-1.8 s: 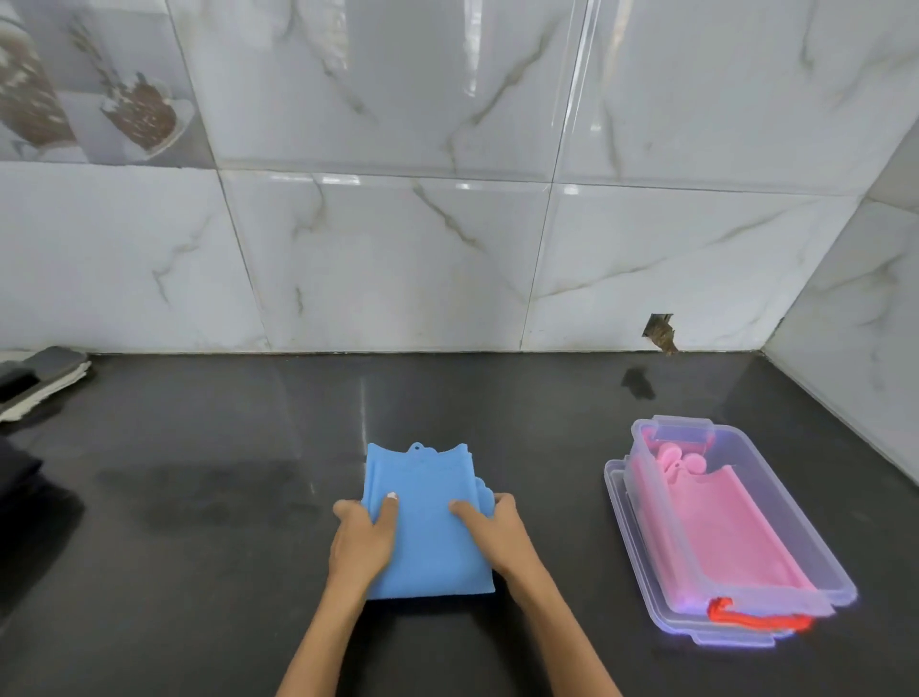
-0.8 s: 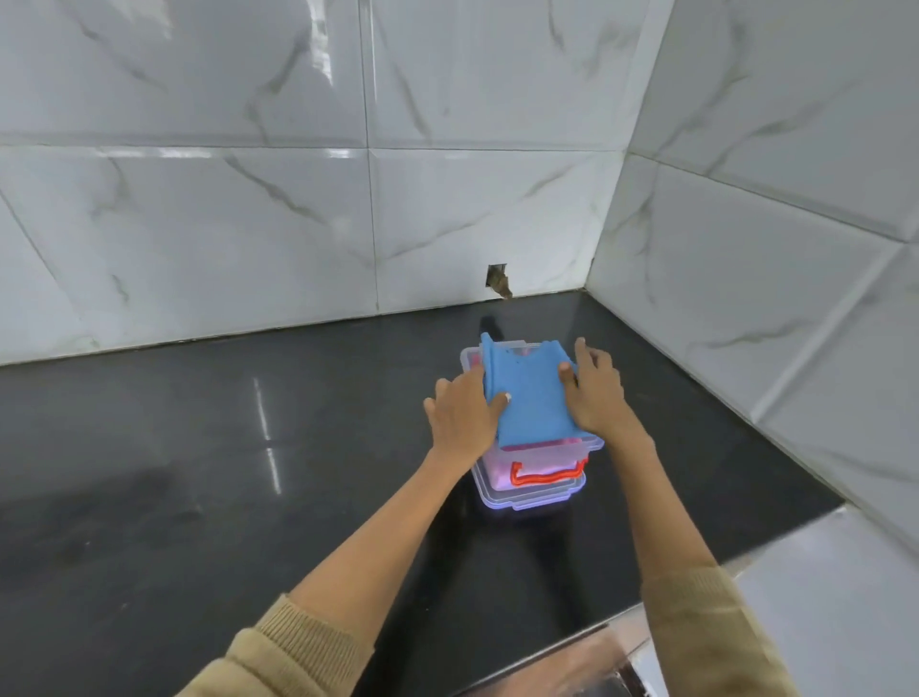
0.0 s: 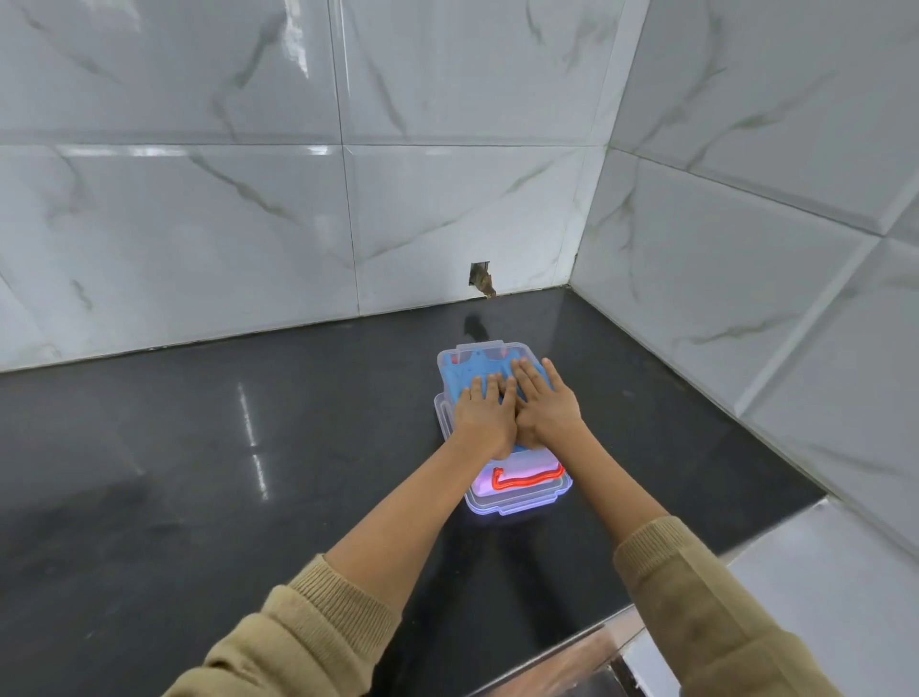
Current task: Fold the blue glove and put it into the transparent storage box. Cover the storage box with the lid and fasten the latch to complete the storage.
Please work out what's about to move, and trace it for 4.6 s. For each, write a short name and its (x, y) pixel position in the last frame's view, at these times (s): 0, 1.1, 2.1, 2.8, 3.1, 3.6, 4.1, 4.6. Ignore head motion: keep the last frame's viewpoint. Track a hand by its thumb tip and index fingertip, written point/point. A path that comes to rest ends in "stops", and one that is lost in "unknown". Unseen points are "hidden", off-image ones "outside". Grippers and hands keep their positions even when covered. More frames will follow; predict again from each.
blue rubber glove: (488, 382) (496, 407) (486, 406) (233, 461) (171, 493) (182, 452) (331, 448) (304, 457)
transparent storage box with red latches: (503, 428) (500, 422) (490, 420) (236, 473) (174, 507) (182, 468) (333, 459) (303, 474)
transparent plastic lid: (510, 499) (510, 499) (498, 499) (235, 573) (150, 627) outside stops
left hand: (511, 434)/(508, 372) (474, 390)/(472, 387) (464, 398)/(470, 400) (214, 464)/(228, 459) (148, 498)/(166, 487) (152, 455)/(176, 444) (303, 446)/(314, 439) (117, 472)/(70, 458)
right hand: (501, 427)/(503, 369) (514, 392)/(518, 391) (529, 394)/(512, 408) (301, 447)/(281, 452) (241, 478)/(235, 473) (283, 439)/(254, 449) (392, 431)/(374, 430) (396, 363)/(392, 341)

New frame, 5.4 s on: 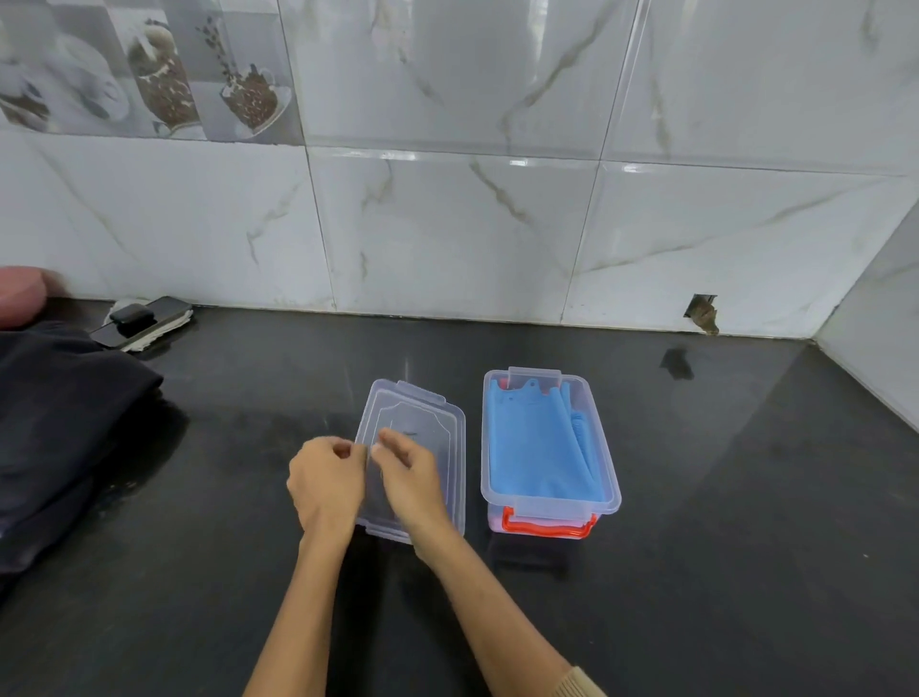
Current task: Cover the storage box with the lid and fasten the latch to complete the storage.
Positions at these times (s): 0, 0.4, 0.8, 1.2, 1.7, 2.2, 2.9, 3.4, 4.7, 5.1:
transparent plastic lid: (412, 460) (405, 391) (537, 396) (553, 422) (546, 437) (543, 443) (542, 440) (540, 441) (503, 444) (506, 445)
left hand: (355, 447)/(369, 459) (457, 410)/(443, 375) (477, 402)/(467, 382) (495, 420)/(499, 428) (497, 443)/(488, 442) (493, 460)/(485, 450) (493, 447)/(483, 415) (501, 530)/(504, 480) (456, 527)/(468, 491) (425, 398)/(413, 375)
right hand: (372, 447)/(377, 428) (426, 373)/(436, 369) (591, 387)/(585, 373) (602, 420)/(587, 432) (601, 424)/(583, 432) (600, 429)/(582, 429) (577, 526)/(566, 490) (572, 534)/(572, 486) (541, 520)/(535, 495) (601, 378)/(588, 373)

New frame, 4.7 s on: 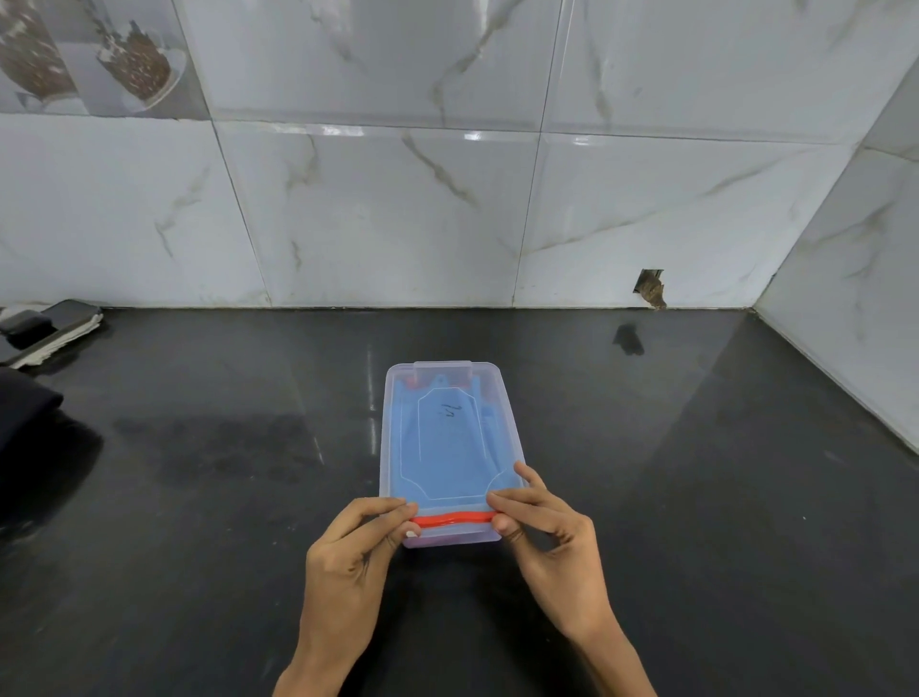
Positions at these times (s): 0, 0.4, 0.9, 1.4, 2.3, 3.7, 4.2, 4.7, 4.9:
blue rubber glove: (449, 443) (449, 443) (449, 443) (449, 443) (449, 443) (449, 443) (436, 433) (430, 428) (440, 424)
transparent storage box with red latches: (451, 461) (451, 461) (451, 461) (451, 461) (451, 461) (442, 466) (435, 455) (430, 446) (440, 442)
transparent plastic lid: (451, 441) (454, 442) (454, 442) (454, 442) (454, 442) (449, 450) (441, 437) (432, 424) (440, 421)
left hand: (403, 537)/(412, 498) (360, 401)/(347, 376) (441, 358)/(426, 388) (433, 364)/(419, 367) (422, 358)/(412, 357) (391, 367)/(403, 382) unknown
right hand: (489, 523)/(482, 498) (546, 367)/(534, 361) (458, 353)/(480, 382) (460, 358)/(465, 370) (468, 358)/(469, 355) (470, 375)/(458, 391) unknown

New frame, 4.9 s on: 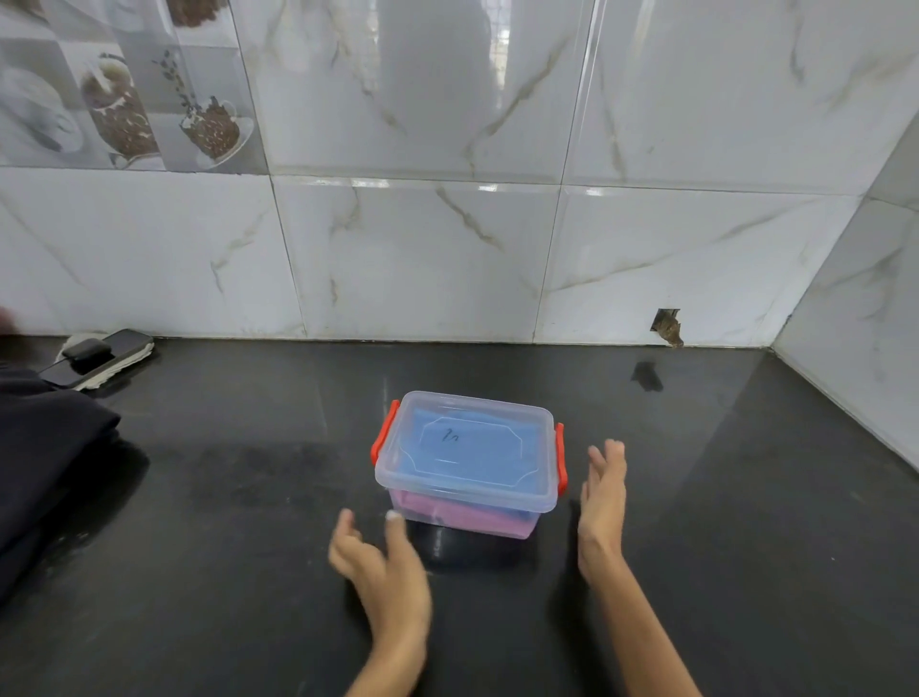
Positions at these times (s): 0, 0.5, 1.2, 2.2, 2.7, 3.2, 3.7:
blue rubber glove: (468, 451) (467, 447) (460, 454) (731, 495) (707, 483) (721, 486) (724, 487)
transparent storage box with red latches: (468, 469) (467, 465) (462, 470) (723, 512) (704, 499) (716, 501) (721, 503)
transparent plastic lid: (468, 448) (467, 444) (460, 450) (733, 493) (710, 481) (724, 482) (726, 483)
left hand: (390, 512)/(350, 503) (393, 454)/(420, 448) (381, 462)/(421, 456) (642, 435)/(645, 446) (667, 470)/(647, 446) (682, 461)/(667, 443) (576, 470)/(545, 432)
right hand: (602, 447)/(600, 437) (533, 474)/(518, 458) (528, 474)/(508, 462) (793, 561)/(805, 559) (702, 546)/(735, 552) (691, 541)/(772, 557) (658, 560)/(723, 584)

